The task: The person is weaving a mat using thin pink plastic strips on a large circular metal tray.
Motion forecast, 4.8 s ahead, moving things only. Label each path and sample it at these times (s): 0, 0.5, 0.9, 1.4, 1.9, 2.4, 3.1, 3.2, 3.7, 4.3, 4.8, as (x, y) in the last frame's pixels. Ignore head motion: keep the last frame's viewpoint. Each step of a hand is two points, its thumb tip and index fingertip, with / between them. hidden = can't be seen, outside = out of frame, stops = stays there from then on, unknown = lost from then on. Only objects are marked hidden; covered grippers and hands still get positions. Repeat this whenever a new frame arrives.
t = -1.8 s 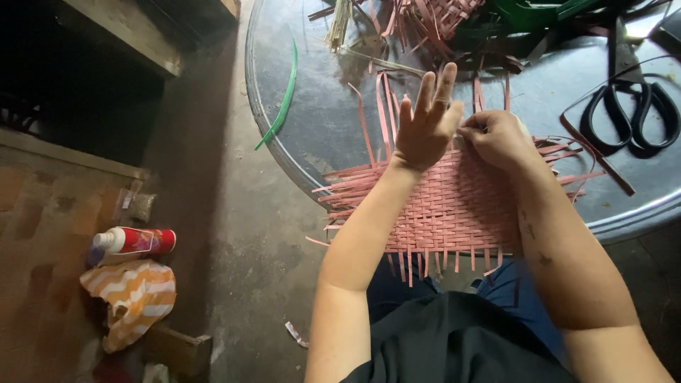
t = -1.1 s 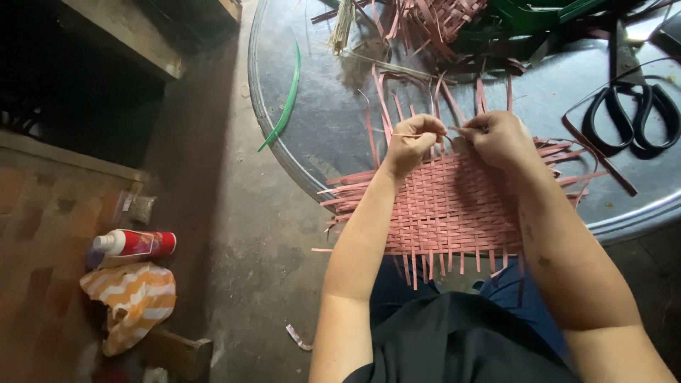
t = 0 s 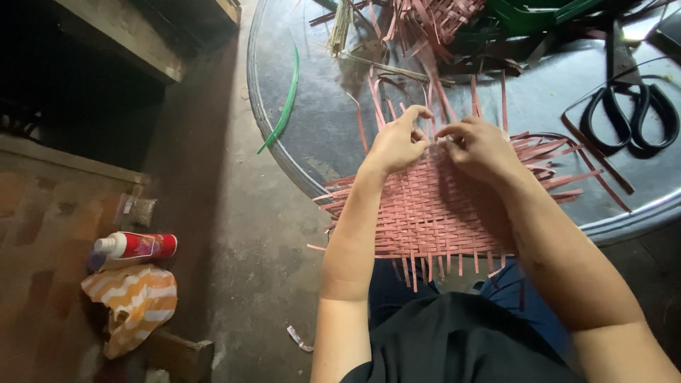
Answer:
pink woven mat: (442, 209) (443, 207) (447, 206) (442, 203) (444, 204) (445, 204) (442, 201) (442, 202) (443, 199) (456, 193) (456, 193)
thin pink plastic strip: (437, 143) (434, 151) (439, 150) (438, 148) (435, 146) (432, 139) (428, 147) (428, 152) (423, 144) (429, 137) (423, 138)
left hand: (427, 148)/(432, 119) (420, 145)/(431, 134) (435, 123)/(433, 123) (424, 135)/(428, 131) (425, 138)/(427, 137) (422, 142)/(422, 147) (423, 149)/(416, 150) (416, 149)/(410, 151) (426, 189)/(410, 167) (449, 213)/(422, 166) (448, 212)/(422, 166)
right hand: (444, 144)/(440, 138) (446, 145)/(447, 141) (450, 143)/(452, 139) (449, 140)/(453, 137) (446, 146)/(442, 142) (442, 139)/(442, 138) (439, 140)/(441, 136) (438, 134)/(438, 124) (428, 145)/(426, 140) (444, 137)/(437, 134) (431, 141)/(428, 137)

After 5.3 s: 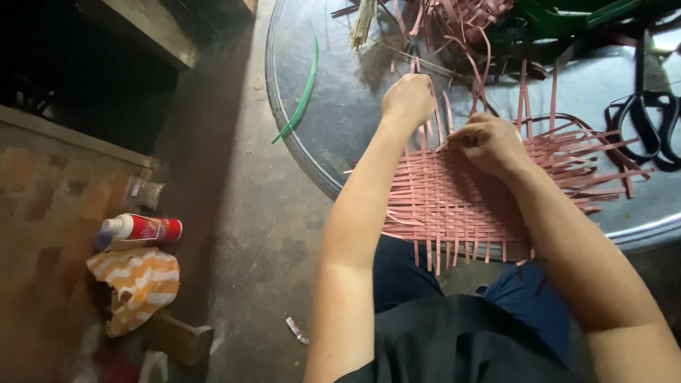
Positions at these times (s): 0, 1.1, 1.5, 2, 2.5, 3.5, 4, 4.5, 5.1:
thin pink plastic strip: (445, 144) (447, 140) (447, 139) (442, 140) (438, 142) (430, 144) (436, 142) (437, 140) (431, 142)
left hand: (423, 95)/(428, 92) (440, 127)/(444, 113) (444, 147)/(446, 142) (434, 141)/(431, 140) (427, 146)/(425, 148) (423, 134)/(423, 135) (436, 114)/(422, 107) (432, 115)/(416, 106) (403, 144)/(422, 141)
right hand: (455, 144)/(451, 139) (459, 143)/(451, 137) (455, 137)/(454, 132) (452, 140)/(451, 135) (454, 138)/(451, 131) (442, 143)/(439, 140) stops

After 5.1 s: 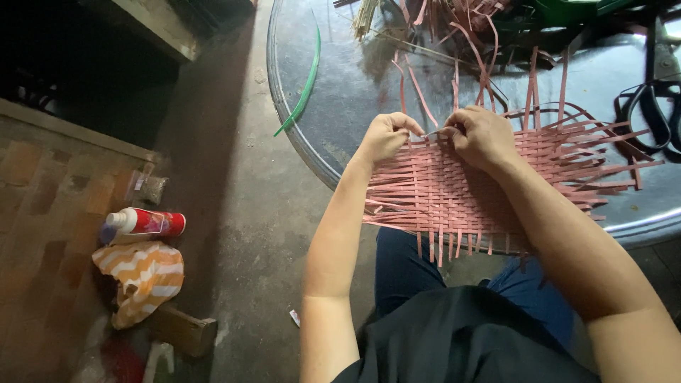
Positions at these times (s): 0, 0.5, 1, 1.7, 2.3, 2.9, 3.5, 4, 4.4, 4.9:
pink woven mat: (476, 184) (475, 184) (476, 184) (476, 183) (477, 184) (482, 184) (489, 185) (487, 184) (496, 181) (496, 181)
thin pink plastic strip: (432, 133) (432, 131) (433, 133) (423, 136) (425, 133) (472, 125) (486, 123) (488, 128) (510, 122) (518, 123)
left hand: (403, 135)/(423, 132) (422, 132)/(423, 124) (422, 135)/(421, 137) (402, 143)/(399, 145) (394, 137)/(390, 121) (460, 164)/(448, 129) (472, 156)/(464, 125) (476, 155)/(465, 134) (475, 152)/(468, 128) (475, 153)/(469, 130)
right hand: (444, 129)/(447, 127) (442, 131)/(445, 127) (443, 131)/(444, 129) (442, 134)/(448, 121) (443, 133)/(447, 121) (495, 119)/(495, 104) (498, 123)/(498, 122) (499, 126)/(503, 125) (585, 78)/(583, 73) (594, 125)/(593, 124)

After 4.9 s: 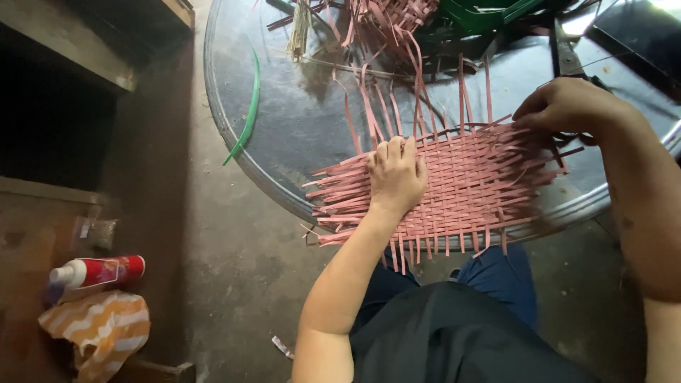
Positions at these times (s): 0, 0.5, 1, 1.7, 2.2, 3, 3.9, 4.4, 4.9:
pink woven mat: (443, 185) (443, 185) (443, 186) (442, 186) (445, 183) (446, 183) (449, 186) (447, 186) (426, 178)
thin pink plastic strip: (453, 129) (456, 128) (456, 127) (454, 129) (454, 126) (455, 127) (453, 132) (443, 133) (410, 128)
left hand: (420, 161)/(411, 140) (421, 161)/(412, 141) (421, 161)/(413, 141) (421, 161)/(412, 144) (420, 160)/(411, 144) (421, 159)/(411, 145) (426, 160)/(413, 140) (426, 162)/(411, 141) (407, 152)/(391, 132)
right hand: (516, 125)/(516, 123) (498, 125)/(500, 128) (493, 123)/(499, 132) (492, 121)/(485, 118) (494, 119)/(489, 130) (496, 107)/(484, 109) (498, 80)/(493, 65) (456, 146)/(456, 128) (421, 141)/(418, 115)

